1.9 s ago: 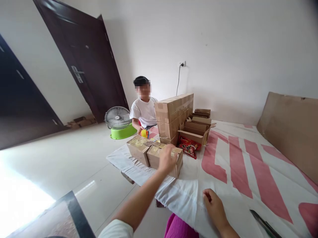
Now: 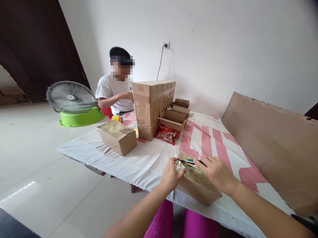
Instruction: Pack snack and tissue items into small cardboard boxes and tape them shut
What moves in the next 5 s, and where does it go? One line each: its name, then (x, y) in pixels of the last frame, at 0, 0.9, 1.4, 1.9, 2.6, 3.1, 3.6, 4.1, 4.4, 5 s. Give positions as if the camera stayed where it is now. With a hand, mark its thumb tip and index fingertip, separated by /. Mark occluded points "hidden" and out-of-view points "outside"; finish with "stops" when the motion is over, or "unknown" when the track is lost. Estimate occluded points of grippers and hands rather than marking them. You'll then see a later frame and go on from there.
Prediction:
small taped cardboard box: (196, 180) (196, 179) (197, 179) (199, 179) (197, 181) (197, 180) (197, 180) (197, 181) (201, 182) (205, 183)
green utility knife: (191, 162) (200, 165) (228, 179) (237, 199) (246, 210) stops
small white sticker: hidden hidden hidden hidden hidden hidden hidden (166, 174) (187, 207) (295, 230)
left hand: (182, 168)/(178, 161) (183, 166)/(182, 159) (182, 167)/(182, 159) (181, 177)/(181, 167) (173, 196)/(176, 189) (173, 177)/(176, 173) (172, 176)/(176, 172) (170, 173)/(170, 173) (180, 206)/(184, 208) (185, 202)/(192, 204)
right hand: (206, 165)/(195, 161) (220, 168)/(207, 165) (251, 183)/(234, 179) (242, 208)/(240, 199) (205, 200)/(204, 185) (204, 200)/(205, 186) (204, 200)/(204, 186) (204, 199)/(204, 185) (199, 224)/(199, 201) (293, 224)/(292, 235)

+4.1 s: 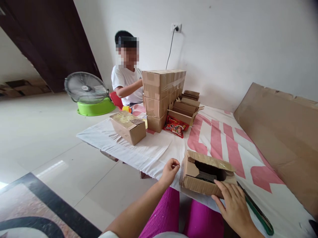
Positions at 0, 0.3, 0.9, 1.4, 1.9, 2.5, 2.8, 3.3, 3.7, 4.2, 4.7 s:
small taped cardboard box: (207, 176) (213, 177) (217, 179) (214, 178) (211, 174) (210, 176) (210, 175) (209, 179) (210, 182) (211, 181) (176, 130)
green and white drink carton: (207, 177) (207, 177) (207, 177) (207, 177) (207, 177) (207, 177) (207, 177) (207, 177) (204, 179) (208, 178) (249, 188)
small white sticker: (175, 166) (199, 201) (314, 237) (306, 228) outside outside outside outside outside outside hidden
left hand: (179, 165)/(178, 165) (191, 199)/(196, 201) (195, 195)/(204, 198) (198, 183)/(205, 181) (203, 171)/(198, 165) (192, 163)/(189, 152) (211, 181)/(206, 172) (189, 169)/(189, 165) (195, 200)/(189, 190) (192, 196)/(188, 193) (168, 135)/(169, 128)
right hand: (214, 194)/(214, 180) (210, 219)/(211, 197) (313, 230)/outside (298, 218)/(300, 217) (204, 179)/(201, 170) (220, 168)/(222, 154) (219, 169)/(222, 156) (219, 172)/(222, 159) (215, 193)/(210, 177) (216, 187)/(213, 175) (255, 199)/(253, 185)

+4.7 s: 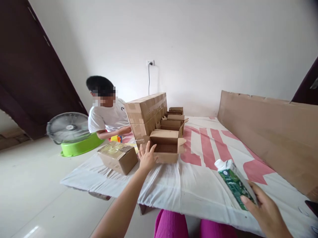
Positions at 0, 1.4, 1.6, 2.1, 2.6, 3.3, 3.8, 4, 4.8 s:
small taped cardboard box: (164, 147) (157, 162) (158, 160) (159, 160) (158, 160) (161, 150) (166, 146) stops
green and white drink carton: (236, 184) (199, 195) (200, 195) (200, 195) (200, 195) (200, 195) (200, 195) (199, 196) (163, 164)
left hand: (157, 154)/(157, 148) (147, 187)/(150, 180) (150, 176)/(156, 169) (152, 180)/(160, 169) (161, 180)/(164, 172) (169, 154)/(175, 153) (171, 150)/(177, 145) (186, 168)/(189, 161) (165, 176)/(166, 167)
right hand: (241, 194)/(238, 181) (205, 188)/(203, 184) (205, 189)/(203, 184) (204, 189)/(203, 184) (205, 189)/(203, 184) (204, 189)/(203, 184) (204, 189)/(203, 184) (204, 189)/(202, 184) (202, 190)/(201, 187)

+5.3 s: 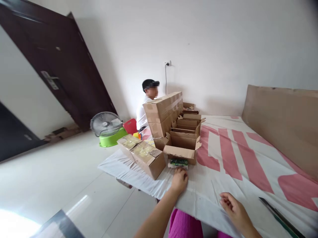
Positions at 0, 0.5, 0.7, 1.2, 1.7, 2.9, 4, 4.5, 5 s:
taped cardboard box with torn patch: (149, 159) (148, 160) (147, 162) (189, 188) (206, 194) (224, 202) (227, 197) (236, 199) (218, 194)
green utility knife: (281, 219) (281, 219) (281, 219) (281, 219) (281, 219) (215, 184) (267, 202) (264, 214) (264, 214)
left hand: (185, 177)/(187, 177) (155, 169)/(155, 156) (152, 168)/(152, 162) (208, 217)/(209, 203) (201, 219)/(203, 203) (205, 198)/(206, 192) (198, 200)/(193, 186) (199, 202)/(201, 199) (189, 190)/(195, 181)
right hand: (220, 200)/(219, 198) (220, 201)/(219, 199) (220, 202)/(218, 199) (225, 203)/(219, 194) (225, 225)/(240, 199) (230, 190)/(212, 180) (276, 205)/(271, 193) (276, 222)/(267, 213) unknown

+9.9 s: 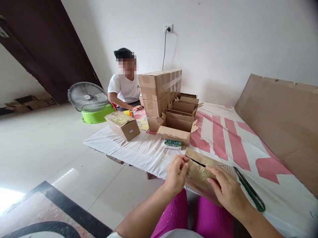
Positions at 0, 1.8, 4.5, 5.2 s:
taped cardboard box with torn patch: (208, 174) (206, 180) (214, 177) (212, 175)
left hand: (186, 163)/(185, 170) (156, 153)/(152, 158) (194, 168)/(194, 158) (193, 166)/(195, 159)
right hand: (211, 177)/(206, 169) (214, 174)/(210, 166) (267, 218)/(264, 215) (211, 172)/(209, 173)

